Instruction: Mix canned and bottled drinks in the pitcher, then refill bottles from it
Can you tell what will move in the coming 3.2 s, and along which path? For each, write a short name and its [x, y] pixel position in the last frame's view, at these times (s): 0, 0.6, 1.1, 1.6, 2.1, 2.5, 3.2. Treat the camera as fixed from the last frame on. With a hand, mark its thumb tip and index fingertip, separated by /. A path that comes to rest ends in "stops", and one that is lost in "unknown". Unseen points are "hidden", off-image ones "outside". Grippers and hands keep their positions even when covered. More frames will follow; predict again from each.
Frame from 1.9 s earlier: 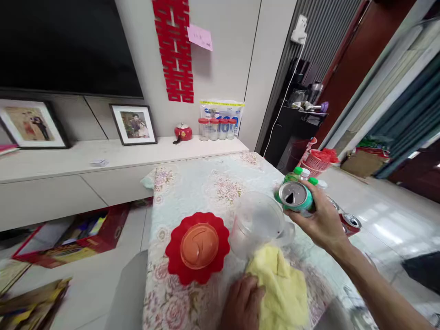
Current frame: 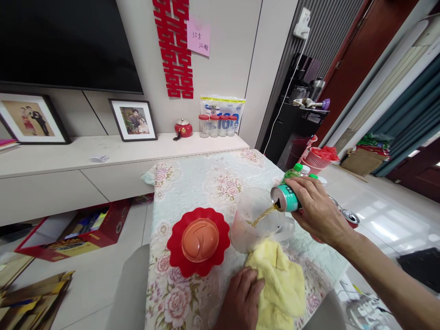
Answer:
green drink can: [287, 198] [282, 200] [275, 202] [266, 203] [264, 202] [264, 200] [259, 288]
left hand: [253, 288]/[264, 284] [252, 288]/[264, 284] [255, 291]/[264, 287] [238, 285]/[255, 273] [232, 267]/[248, 254] [230, 261]/[244, 249] outside/[228, 230]
right hand: [294, 201]/[281, 180] [291, 199]/[277, 183] [288, 197]/[267, 190] [274, 198]/[254, 196] [267, 199]/[251, 195] [276, 198]/[255, 189] outside/[239, 252]

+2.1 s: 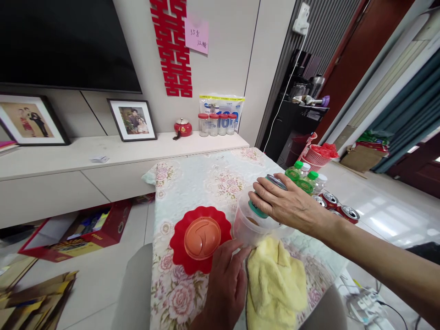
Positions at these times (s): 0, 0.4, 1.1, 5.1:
green drink can: [265, 200] [265, 198] [261, 284] hidden
red can with black rim: hidden hidden [314, 226] [324, 231]
left hand: [234, 263]/[249, 251] [232, 258]/[245, 246] outside/[230, 228] unknown
right hand: [268, 197]/[252, 193] [276, 196]/[256, 187] outside/[241, 249] [315, 226]/[325, 227]

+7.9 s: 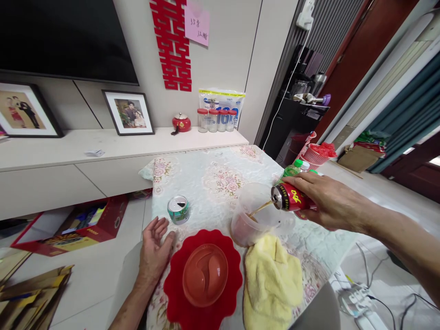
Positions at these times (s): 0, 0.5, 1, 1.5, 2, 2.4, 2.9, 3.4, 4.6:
red can with black rim: [292, 197] [289, 197] [287, 198] [285, 197] [281, 198] [279, 200] [274, 204] [271, 195] [282, 193]
left hand: [174, 230]/[158, 219] [174, 230]/[160, 219] [174, 230]/[160, 219] [174, 230]/[160, 219] [174, 229]/[161, 219] [185, 237]/[177, 221] [200, 251]/[194, 231] [206, 260]/[202, 236] [211, 262]/[208, 240]
right hand: [300, 205]/[281, 185] [297, 202]/[278, 186] [297, 202]/[276, 185] [297, 200]/[275, 186] [300, 198]/[273, 186] [300, 197]/[271, 189] [296, 200]/[268, 190] [292, 194]/[267, 182] [282, 205]/[276, 177]

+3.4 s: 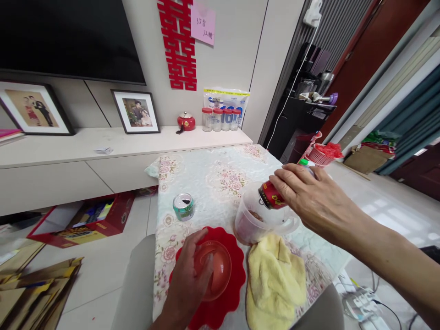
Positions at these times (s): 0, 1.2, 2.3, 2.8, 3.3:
green drink can: [184, 206] [184, 206] [183, 208] [181, 219] [179, 218]
red can with black rim: [275, 193] [286, 192] [211, 205] [203, 211] [201, 211]
left hand: [210, 257]/[206, 233] [215, 259]/[212, 237] [188, 217]/[167, 193] [187, 227]/[165, 206] [178, 236]/[160, 215]
right hand: [297, 194]/[271, 181] [286, 204]/[281, 176] [202, 211]/[208, 198] [197, 211]/[200, 202] [234, 273]/[229, 251]

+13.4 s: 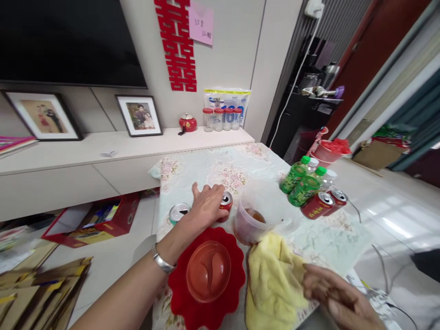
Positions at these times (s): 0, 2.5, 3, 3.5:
red can with silver top: [317, 205] [317, 199] [300, 194] [296, 193]
right hand: [327, 296]/[303, 266] [302, 210]/[317, 190] [299, 202]/[304, 177] [303, 197]/[300, 178]

